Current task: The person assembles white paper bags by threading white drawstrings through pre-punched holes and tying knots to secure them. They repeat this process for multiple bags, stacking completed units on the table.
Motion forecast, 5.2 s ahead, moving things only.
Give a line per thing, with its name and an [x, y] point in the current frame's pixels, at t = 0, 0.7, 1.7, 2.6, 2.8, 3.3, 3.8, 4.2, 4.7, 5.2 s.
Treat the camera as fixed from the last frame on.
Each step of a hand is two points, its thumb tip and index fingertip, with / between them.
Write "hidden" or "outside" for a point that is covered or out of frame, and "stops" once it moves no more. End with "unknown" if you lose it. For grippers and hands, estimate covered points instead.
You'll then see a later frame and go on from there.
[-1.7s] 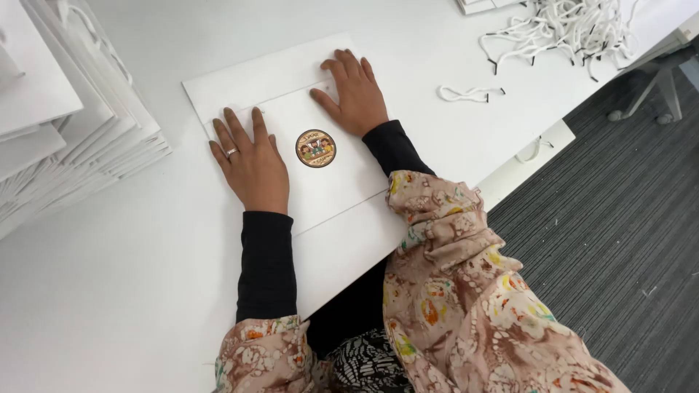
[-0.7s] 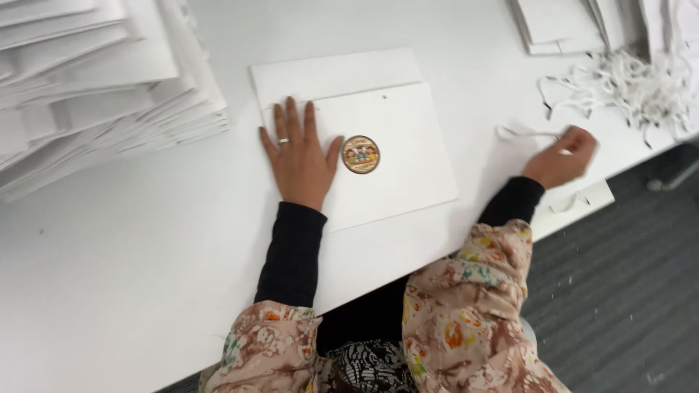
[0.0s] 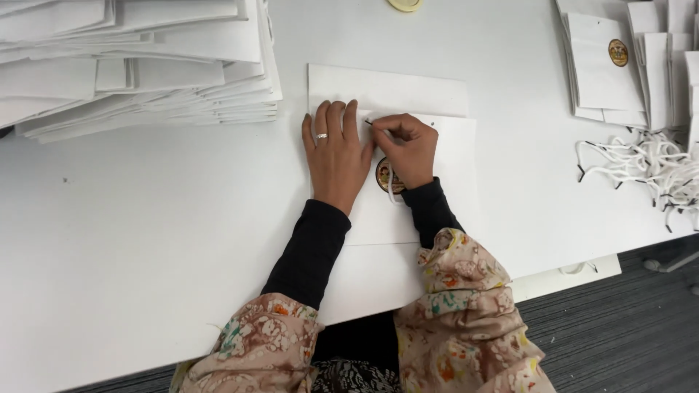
white paper bag with round logo: [393, 179] [397, 179] [401, 177] [406, 185] [406, 185] [405, 180] [409, 181] [396, 171] [394, 169] [389, 174]
white drawstring with black tips: [391, 188] [394, 186] [399, 184] [405, 189] [406, 190] [405, 180] [406, 180] [396, 178] stops
left hand: [370, 140]/[350, 104] [351, 137]/[359, 112] [363, 135]/[362, 135] [375, 136]/[359, 146] [376, 136]/[362, 146] [376, 134]/[362, 145] [373, 130]/[368, 128] [354, 126]/[355, 118] [349, 124]/[355, 117] [347, 145]/[343, 106]
right hand: [376, 130]/[377, 125] [378, 132]/[382, 131] [376, 129]/[384, 122] [380, 142]/[377, 122] [386, 147]/[374, 130] [382, 147]/[376, 124] [380, 145]/[378, 121] [439, 136]/[443, 132] [424, 138]/[426, 133] [426, 133]/[429, 122]

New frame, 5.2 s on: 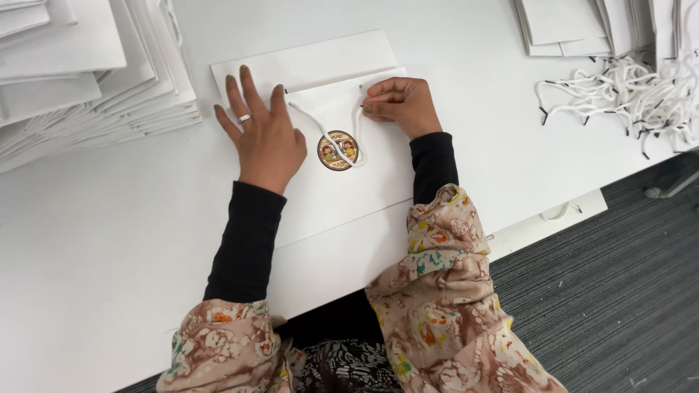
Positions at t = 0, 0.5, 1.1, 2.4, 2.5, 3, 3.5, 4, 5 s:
white drawstring with black tips: [347, 159] [361, 156] [369, 157] [372, 155] [373, 154] [372, 155] [371, 153] [371, 149] [371, 142]
left hand: [290, 133]/[276, 93] [358, 113]/[355, 111] [362, 111]/[352, 94] [348, 113]/[345, 92] [348, 113]/[346, 93] [348, 114]/[347, 94] [348, 112]/[347, 92] [344, 112]/[347, 93] [342, 108]/[352, 108]
right hand: [370, 106]/[371, 95] [373, 97]/[379, 83] [368, 94]/[367, 94] [369, 100]/[376, 97] [370, 99]/[377, 97] [372, 99]/[379, 100] [367, 97]/[374, 96] [371, 103]/[372, 95] [369, 100]/[366, 85]

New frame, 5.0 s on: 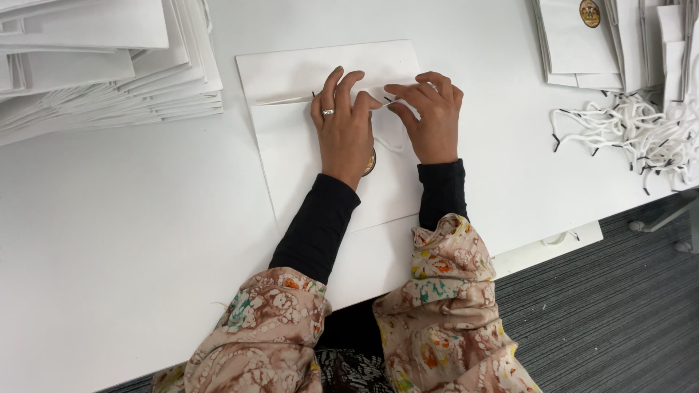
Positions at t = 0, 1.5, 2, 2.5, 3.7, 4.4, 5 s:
white paper bag with round logo: [353, 164] [349, 164] [351, 165] [350, 164] [354, 162] [357, 156] [365, 148]
white drawstring with black tips: [388, 146] [386, 169] [387, 168] [388, 165] [383, 141] stops
left hand: [363, 109]/[374, 110] [371, 110]/[373, 118] [371, 110]/[372, 118] [368, 112]/[374, 117] [356, 108]/[317, 92] [355, 111]/[329, 90] [354, 106]/[348, 101]
right hand: [391, 104]/[390, 88] [398, 102]/[393, 95] [401, 98]/[396, 90] [401, 96]/[395, 88] [396, 111]/[402, 85] [404, 106]/[414, 94] [410, 108]/[409, 80]

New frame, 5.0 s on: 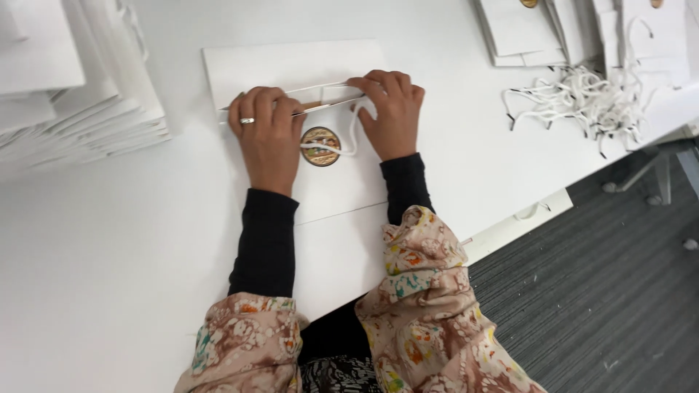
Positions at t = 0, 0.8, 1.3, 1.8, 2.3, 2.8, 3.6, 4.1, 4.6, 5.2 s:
white paper bag with round logo: [323, 155] [337, 135] [340, 136] [346, 133] [338, 136] [321, 141] [308, 149] [305, 156] [312, 149] [312, 149]
white drawstring with black tips: hidden [537, 86] [537, 86] [533, 86] [525, 85] [429, 111] [471, 78] [304, 139] [298, 151] [308, 146]
white drawstring with black tips: hidden hidden hidden hidden hidden [442, 126] [442, 126] [442, 126] [426, 145] [430, 139]
left hand: [305, 114]/[297, 111] [286, 118]/[284, 105] [289, 117]/[287, 119] [298, 114]/[298, 113] [298, 111]/[292, 109] [286, 112]/[282, 110] [259, 118]/[248, 104] [297, 125]/[289, 119] [253, 111]/[256, 108] [259, 106]/[260, 106]
right hand: [363, 108]/[355, 81] [379, 83]/[376, 79] [521, 118]/[539, 113] [518, 117]/[518, 121] [510, 89]/[506, 72] [438, 84]/[447, 71] [547, 35]/[535, 26] [281, 127]/[273, 114] [409, 101]/[416, 96] [414, 115]/[413, 104]

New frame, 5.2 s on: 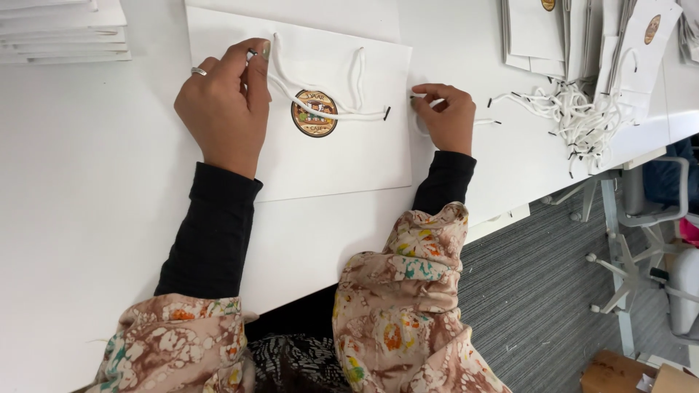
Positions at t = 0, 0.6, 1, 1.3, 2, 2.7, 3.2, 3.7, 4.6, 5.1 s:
white paper bag with round logo: [315, 114] [315, 114] [315, 114] [315, 114] [315, 114] [314, 115] [304, 119] [304, 124] [300, 130] [296, 134]
white drawstring with black tips: [319, 114] [327, 119] [336, 122] [304, 111] [320, 105] [336, 90] [446, 121] [386, 57] [369, 66] [366, 70]
white drawstring with black tips: [426, 131] [477, 102] [477, 121] stops
left hand: [260, 49]/[260, 50] [276, 69]/[278, 63] [296, 75]/[301, 53] [291, 81]/[307, 45] [303, 89]/[316, 46] [267, 63]/outside [237, 65]/[226, 10] [248, 49]/[251, 60] [240, 58]/[251, 52] [250, 74]/[246, 66]
right hand: [415, 101]/[417, 90] [499, 113]/[498, 102] [388, 67]/[398, 57] [301, 95]/[297, 86] [303, 92]/[318, 89] [414, 59]/[417, 61] [539, 97]/[541, 91] [347, 68]/[348, 65] [305, 89]/[302, 83] [311, 87]/[306, 87]

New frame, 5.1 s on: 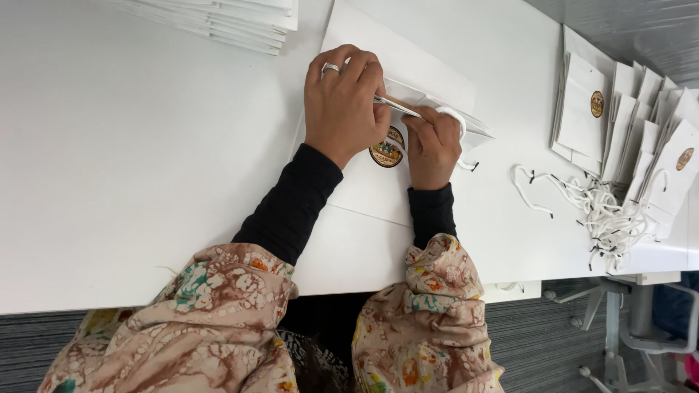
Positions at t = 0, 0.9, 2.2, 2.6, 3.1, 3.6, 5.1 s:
white paper bag with round logo: [386, 153] [376, 179] [377, 166] [392, 149] stops
white drawstring with black tips: [459, 120] [464, 140] [464, 153] [506, 120] [481, 166] [472, 111] [385, 93]
left hand: [370, 96]/[372, 89] [361, 87]/[350, 85] [339, 101]/[363, 101] [389, 101]/[388, 108] [408, 105]/[391, 105] [397, 99]/[395, 82] [392, 107]/[376, 108]
right hand: [407, 120]/[407, 119] [446, 113]/[454, 126] [508, 121]/[512, 109] [479, 113]/[484, 108] [432, 117]/[448, 104] [435, 118]/[445, 111] [413, 95]/[409, 83]

